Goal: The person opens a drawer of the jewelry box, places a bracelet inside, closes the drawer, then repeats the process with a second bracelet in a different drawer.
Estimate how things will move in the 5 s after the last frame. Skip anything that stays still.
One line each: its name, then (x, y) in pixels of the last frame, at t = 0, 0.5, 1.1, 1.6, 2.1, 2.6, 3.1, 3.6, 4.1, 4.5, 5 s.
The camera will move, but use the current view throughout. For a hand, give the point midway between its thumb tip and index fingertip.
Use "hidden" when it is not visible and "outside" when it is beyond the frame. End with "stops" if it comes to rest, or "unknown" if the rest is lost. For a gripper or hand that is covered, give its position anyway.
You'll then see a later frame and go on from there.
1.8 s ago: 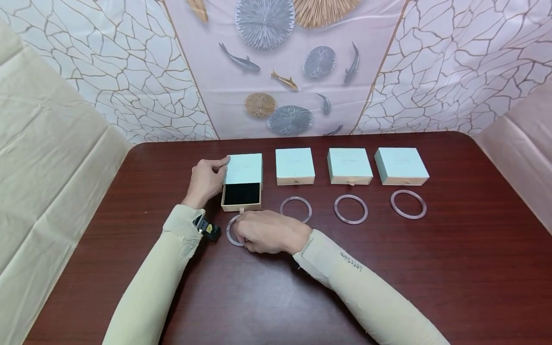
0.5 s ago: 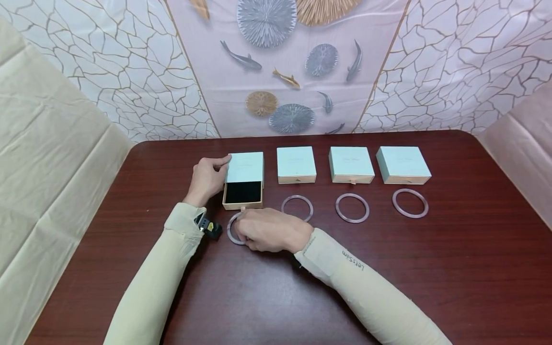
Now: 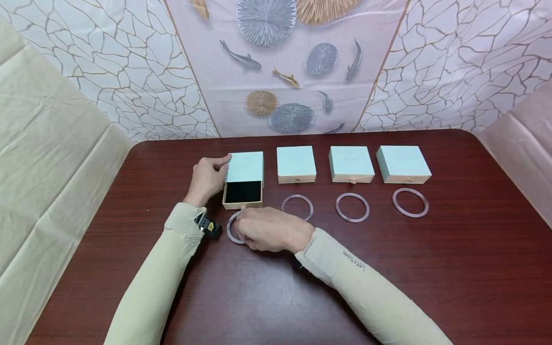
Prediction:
pale lilac bangle bracelet: (241, 227) (241, 227) (239, 225) (238, 223) (238, 219) (238, 217) (238, 214) (238, 213) (238, 211) stops
right hand: (258, 242) (256, 241) (254, 240) (254, 237) (251, 233) (251, 230) (251, 229) (251, 226) (250, 224) stops

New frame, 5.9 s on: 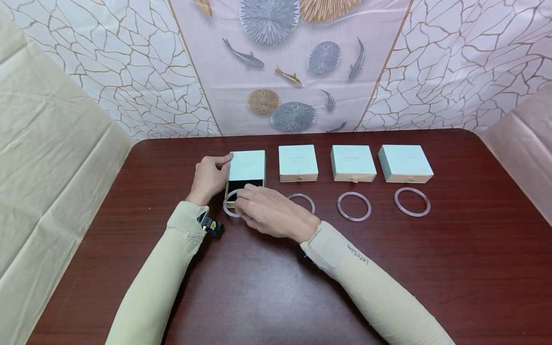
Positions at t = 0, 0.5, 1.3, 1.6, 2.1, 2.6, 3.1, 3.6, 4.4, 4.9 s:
right hand: (248, 215) (249, 212) (248, 209) (247, 207) (247, 206) (248, 206) (248, 206) (249, 205) stops

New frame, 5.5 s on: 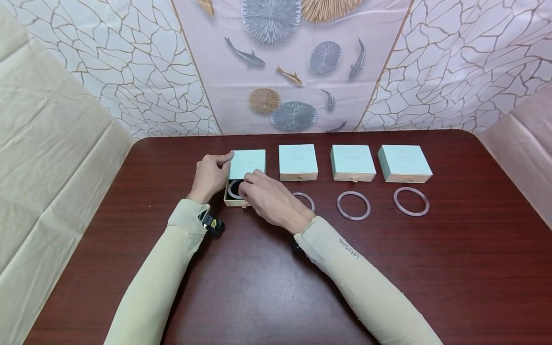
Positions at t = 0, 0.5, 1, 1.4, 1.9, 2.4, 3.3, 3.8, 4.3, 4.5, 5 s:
right hand: (253, 197) (256, 195) (256, 195) (255, 195) (256, 195) (257, 195) (258, 196) (253, 194) (249, 197) (247, 201) (250, 209)

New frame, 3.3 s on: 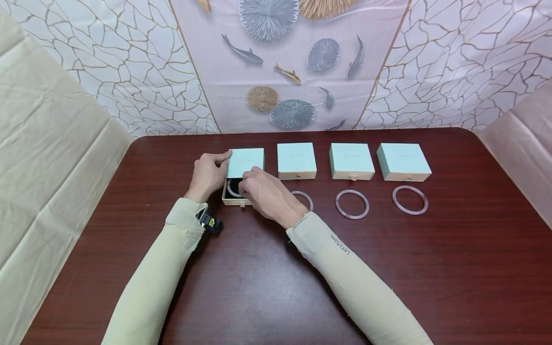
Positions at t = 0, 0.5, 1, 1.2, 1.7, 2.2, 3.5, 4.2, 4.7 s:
right hand: (256, 194) (252, 193) (247, 196) (246, 200) (248, 207) (251, 208) (255, 202) stops

